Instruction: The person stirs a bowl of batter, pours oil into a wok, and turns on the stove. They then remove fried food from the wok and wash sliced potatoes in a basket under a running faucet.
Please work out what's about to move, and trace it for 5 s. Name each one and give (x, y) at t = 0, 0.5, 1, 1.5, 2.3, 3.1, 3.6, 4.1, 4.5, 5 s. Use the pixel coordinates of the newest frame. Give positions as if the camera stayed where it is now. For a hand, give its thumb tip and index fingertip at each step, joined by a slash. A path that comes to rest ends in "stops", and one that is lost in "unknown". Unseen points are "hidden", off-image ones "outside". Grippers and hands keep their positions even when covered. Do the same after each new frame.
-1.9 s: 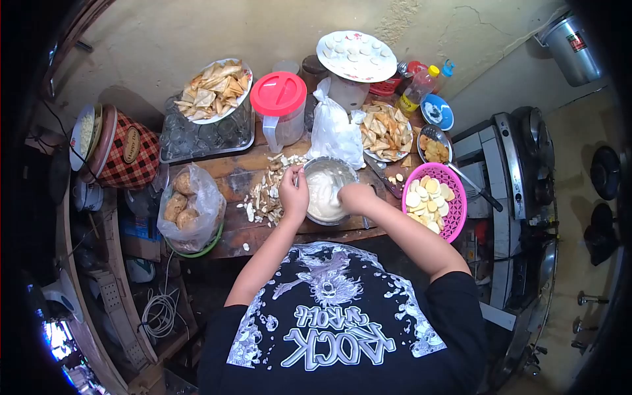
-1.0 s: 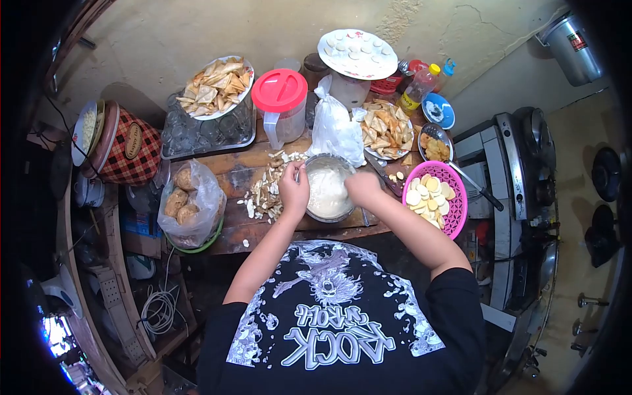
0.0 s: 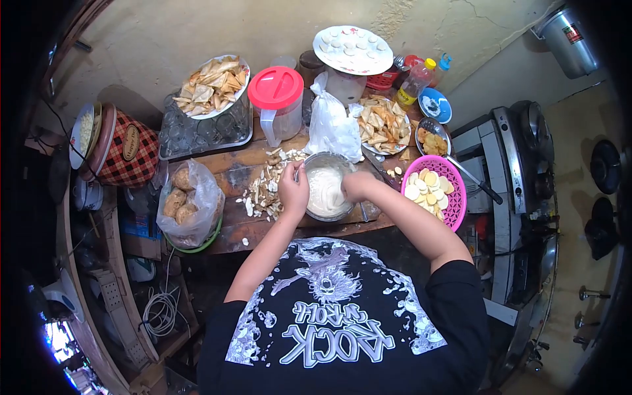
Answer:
metal spoon: (343, 196) (331, 175) (335, 174) (330, 201) (321, 201) (319, 178) (314, 186) (321, 206) (322, 208) (334, 211)
left hand: (301, 167)/(301, 165) (298, 169)/(298, 167) (300, 168)/(299, 165) (295, 172)/(295, 169) (295, 171)/(294, 169) (295, 173)/(295, 171) (296, 174)/(295, 173) (295, 175)/(295, 173) stops
right hand: (350, 191)/(349, 193) (344, 182)/(343, 183) (341, 178)/(341, 176) (337, 200)/(337, 202) (325, 199)/(323, 199) (334, 182)/(333, 184) (322, 191)/(320, 193) (330, 206)/(330, 207) (331, 208)/(328, 209) (344, 211)/(342, 210)

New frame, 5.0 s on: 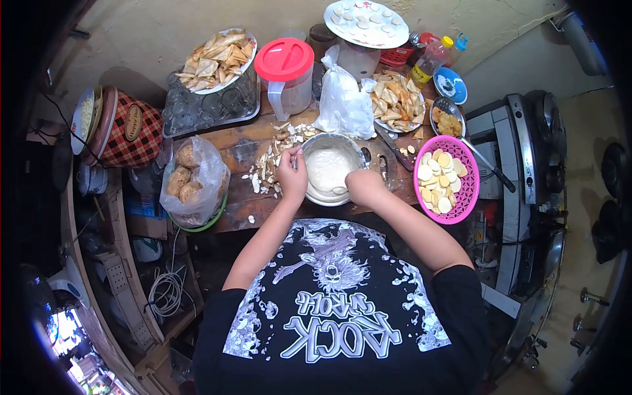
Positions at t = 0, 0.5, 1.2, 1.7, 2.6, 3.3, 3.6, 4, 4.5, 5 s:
metal spoon: (345, 189) (352, 172) (352, 174) (350, 177) (345, 168) (347, 169) (358, 169) (360, 167) (359, 167) (359, 162)
clear plastic pitcher with red lid: (286, 78) (286, 78) (286, 78) (286, 78) (286, 78) (286, 78) (286, 77) (265, 102) (273, 179) (294, 189)
left hand: (300, 153)/(300, 150) (305, 150)/(304, 146) (306, 147)/(305, 145) (303, 144)/(302, 142) (312, 139)/(311, 137) (303, 138)/(292, 134) (280, 87)/(281, 91) (241, 110)/(237, 103) (253, 197)/(244, 200) (285, 203)/(272, 207)
right hand: (355, 189)/(353, 188) (365, 177)/(365, 175) (362, 172)/(361, 171) (360, 176)/(360, 175) (355, 165)/(350, 166) (356, 173)/(355, 172) (369, 174)/(372, 173) (376, 179)/(375, 174) (366, 170)/(364, 169) (376, 164)/(369, 161)

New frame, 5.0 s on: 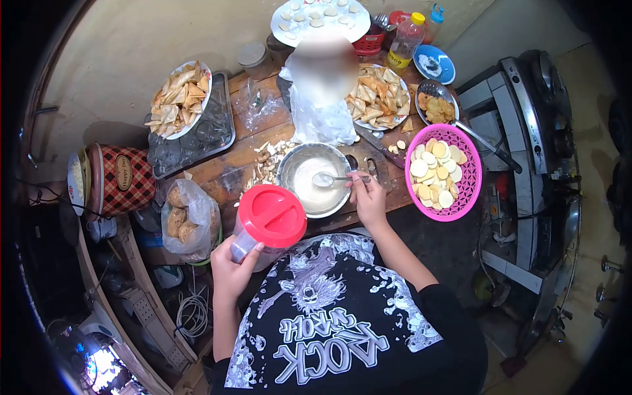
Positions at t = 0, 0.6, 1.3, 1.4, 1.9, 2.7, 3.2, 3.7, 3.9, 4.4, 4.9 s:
clear plastic pitcher with red lid: (269, 228) (279, 225) (291, 221) (292, 220) (294, 219) (295, 219) (295, 220) (294, 220) (293, 221) (285, 219) (225, 172)
left hand: (260, 246)/(250, 251) (272, 241)/(262, 239) (284, 233)/(273, 235) (285, 232)/(274, 232) (289, 228)/(276, 230) (292, 227)/(280, 228) (293, 228)/(280, 227) (292, 229)/(278, 228) (290, 228)/(277, 227) (278, 223)/(267, 222) (194, 187)/(202, 190)
right hand: (356, 178)/(349, 176) (355, 181)/(343, 182) (350, 184)/(341, 186) (351, 183)/(342, 185) (351, 183)/(343, 184) (351, 183)/(342, 184) (352, 183)/(343, 184) (351, 183)/(342, 184) (351, 183)/(342, 184) (356, 181)/(346, 181) (364, 195)/(357, 190)

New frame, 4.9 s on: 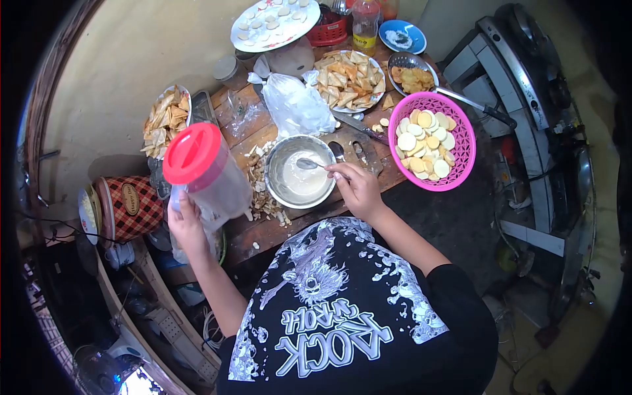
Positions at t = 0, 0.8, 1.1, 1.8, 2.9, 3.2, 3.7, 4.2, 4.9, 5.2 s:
metal spoon: (320, 166) (307, 175) (298, 179) (298, 176) (292, 153) (282, 163) (284, 158) (319, 170) (301, 166) (305, 164)
clear plastic pitcher with red lid: (207, 176) (225, 118) (225, 124) stops
left hand: (181, 193)/(189, 195) (204, 141)/(216, 143) (216, 168)/(216, 166) (261, 175)/(260, 166) (261, 176)/(260, 168) (261, 175)/(260, 167) (262, 174)/(261, 167) (262, 176)/(262, 168) (263, 177)/(266, 168) (254, 182)/(266, 169)
right hand: (339, 174)/(332, 170) (322, 183)/(319, 180) (312, 178)/(310, 179) (310, 178)/(310, 177) (303, 151)/(300, 149) (299, 158)/(292, 157) (292, 157)/(291, 152) (329, 171)/(332, 170) (311, 174)/(312, 173) (312, 172)/(312, 170)

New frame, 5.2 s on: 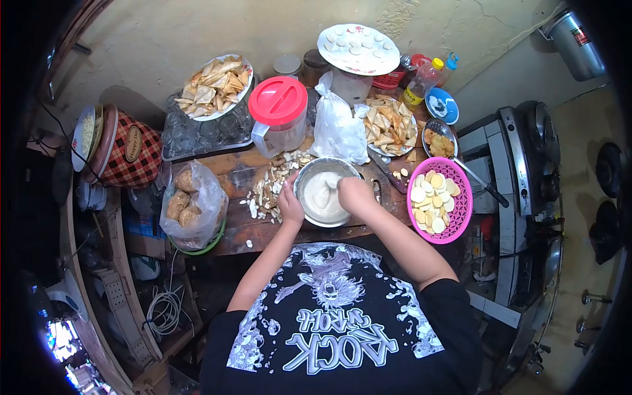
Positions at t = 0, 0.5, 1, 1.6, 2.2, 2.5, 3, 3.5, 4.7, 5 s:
metal spoon: (336, 184) (317, 207) (325, 213) (319, 176) (322, 202) (332, 212) (330, 212) (328, 196) (344, 206) (332, 213)
left hand: (285, 182)/(298, 174) (283, 183)/(296, 175) (284, 183)/(296, 175) (286, 183)/(297, 175) (287, 182)/(297, 176) (288, 182)/(297, 175) (294, 179)/(300, 173) (304, 175)/(305, 169) (301, 178)/(301, 172) (298, 179)/(298, 174)
right hand: (340, 193)/(339, 191) (321, 207)/(321, 206) (334, 210)/(334, 210) (328, 186)/(328, 186) (328, 203)/(328, 203) (338, 213)/(338, 213) (338, 213)/(338, 212) (342, 201)/(341, 199) (352, 209)/(353, 209) (340, 212)/(339, 212)

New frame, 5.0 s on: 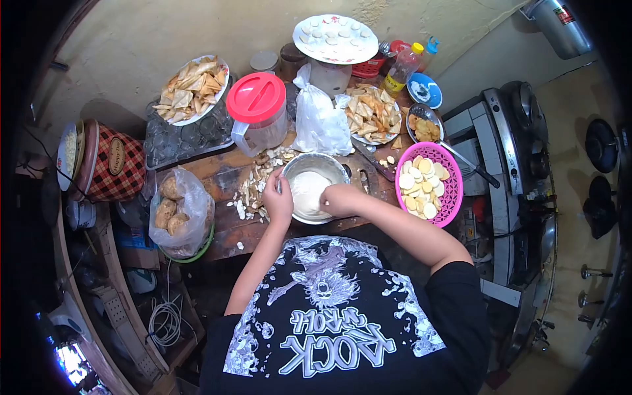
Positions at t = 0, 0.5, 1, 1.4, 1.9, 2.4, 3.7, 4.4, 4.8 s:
metal spoon: (320, 207) (328, 207) (328, 204) (324, 208) (312, 188) (300, 192) (321, 205) (297, 202) (295, 201)
left hand: (282, 176)/(282, 170) (281, 177)/(281, 174) (280, 178)/(282, 175) (277, 179)/(278, 176) (274, 176)/(278, 172) (270, 174)/(277, 171) (271, 177)/(274, 177) (270, 179)/(272, 179) (259, 184)/(268, 179)
right hand: (329, 205)/(328, 205) (334, 205)/(334, 203) (338, 198)/(338, 198) (327, 208)/(331, 205) (320, 186)/(319, 186) (307, 191)/(306, 190) (327, 203)/(326, 204) (306, 201)/(302, 200) (300, 200)/(296, 200)

